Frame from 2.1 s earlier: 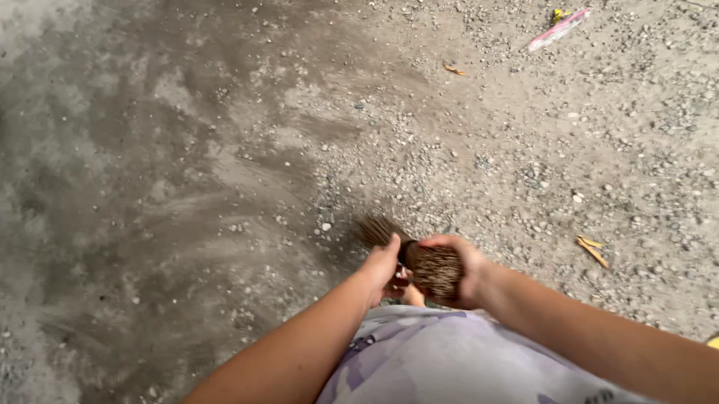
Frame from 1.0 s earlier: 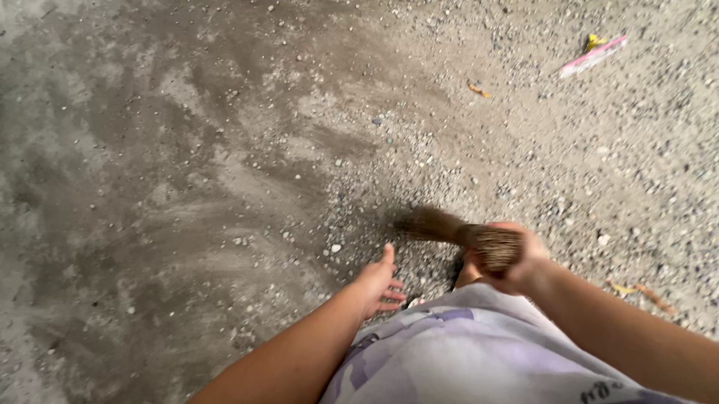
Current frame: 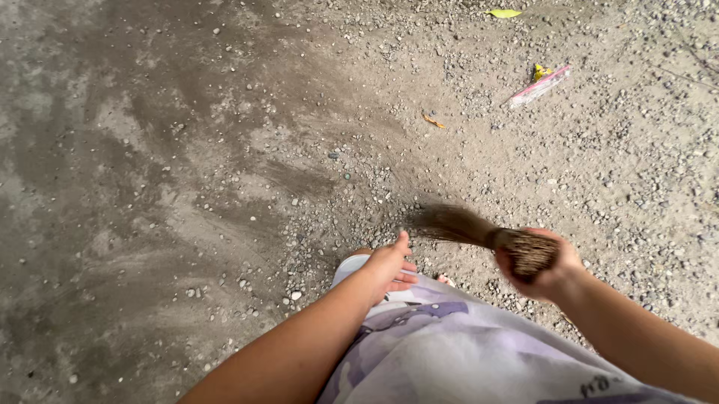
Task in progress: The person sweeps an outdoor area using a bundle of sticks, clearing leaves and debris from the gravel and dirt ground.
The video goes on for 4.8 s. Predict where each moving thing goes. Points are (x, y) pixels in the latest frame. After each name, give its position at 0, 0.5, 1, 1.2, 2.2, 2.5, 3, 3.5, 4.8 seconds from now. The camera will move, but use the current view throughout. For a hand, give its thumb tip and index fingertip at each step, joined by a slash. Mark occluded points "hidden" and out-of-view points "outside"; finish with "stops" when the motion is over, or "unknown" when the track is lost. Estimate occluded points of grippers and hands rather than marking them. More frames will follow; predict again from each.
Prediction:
stick broom: (492, 238) (411, 185) (382, 166) (446, 168) (484, 104) (544, 71) (462, 62) outside outside
left hand: (403, 235)/(412, 256) (349, 186)/(355, 204) (316, 158)/(323, 178) (321, 156)/(328, 175) (387, 112)/(389, 133) (428, 93)/(426, 116) (426, 69)/(426, 90) (436, 40)/(433, 65) outside/(440, 2)
right hand: (530, 233)/(514, 240) (423, 170)/(410, 174) (408, 157)/(397, 166) (478, 166)/(462, 168) (496, 99)/(493, 105) (531, 56)/(522, 66) (473, 52)/(467, 62) outside outside

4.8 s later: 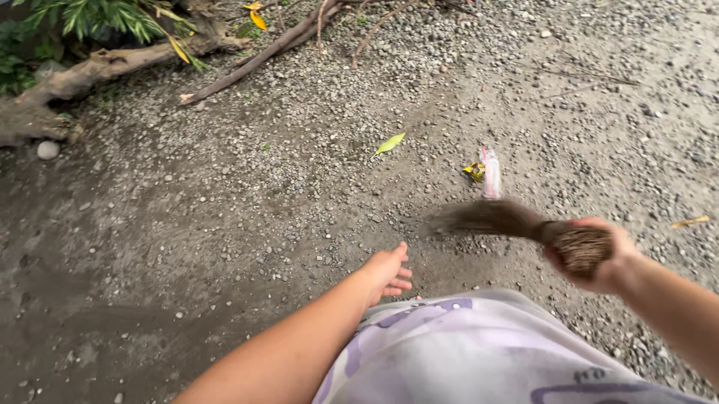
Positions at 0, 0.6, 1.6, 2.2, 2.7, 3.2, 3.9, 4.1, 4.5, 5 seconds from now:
stick broom: (539, 230) (436, 198) (520, 141) (488, 98) (419, 88) (455, 53) (540, 8) (517, 40) outside outside
yellow-green leaf: (391, 143) (391, 143) (391, 143) (391, 143) (392, 117) (423, 34) outside outside outside outside
left hand: (402, 246)/(408, 260) (408, 223)/(416, 241) (478, 142)/(480, 167) (408, 128)/(412, 151) (352, 95)/(346, 123) (392, 71)/(389, 100) (475, 38)/(467, 68) (510, 26)/(502, 60) (512, 20)/(507, 56) outside/(489, 19)
right hand: (571, 224)/(558, 232) (450, 182)/(440, 195) (539, 124)/(525, 141) (495, 82)/(481, 94) (440, 71)/(428, 86) (464, 40)/(453, 52) outside/(529, 11) (542, 3)/(525, 22) outside outside

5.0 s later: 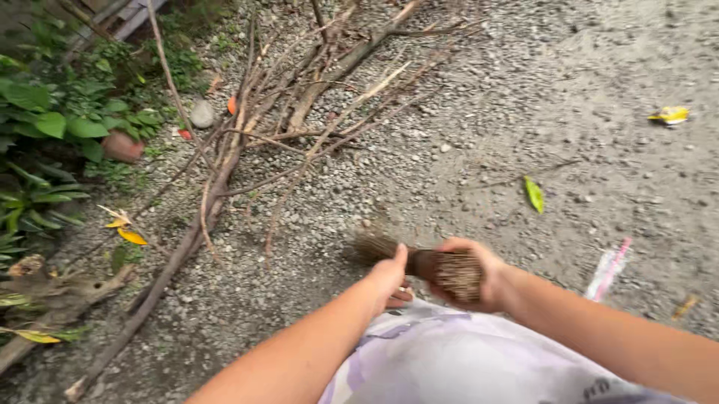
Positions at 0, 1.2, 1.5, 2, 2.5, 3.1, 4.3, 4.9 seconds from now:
stick broom: (421, 264) (530, 156) (585, 110) (552, 121) (555, 81) (526, 66) outside outside
yellow snack wrapper: (670, 114) (670, 114) (670, 114) (670, 114) (670, 114) (670, 114) (670, 114) outside
yellow-green leaf: (534, 194) (534, 194) (629, 35) (577, 138) stops
left hand: (402, 244)/(409, 269) (410, 177)/(413, 202) (460, 150)/(462, 178) (484, 126)/(479, 153) (470, 113)/(472, 140) (426, 84)/(423, 110) (503, 43)/(498, 74) (572, 15)/(560, 49)
right hand: (441, 246)/(431, 261) (567, 138)/(542, 154) (584, 102)/(571, 114) (575, 103)/(563, 119) (569, 60)/(549, 76) (555, 48)/(537, 70) outside outside/(697, 10)

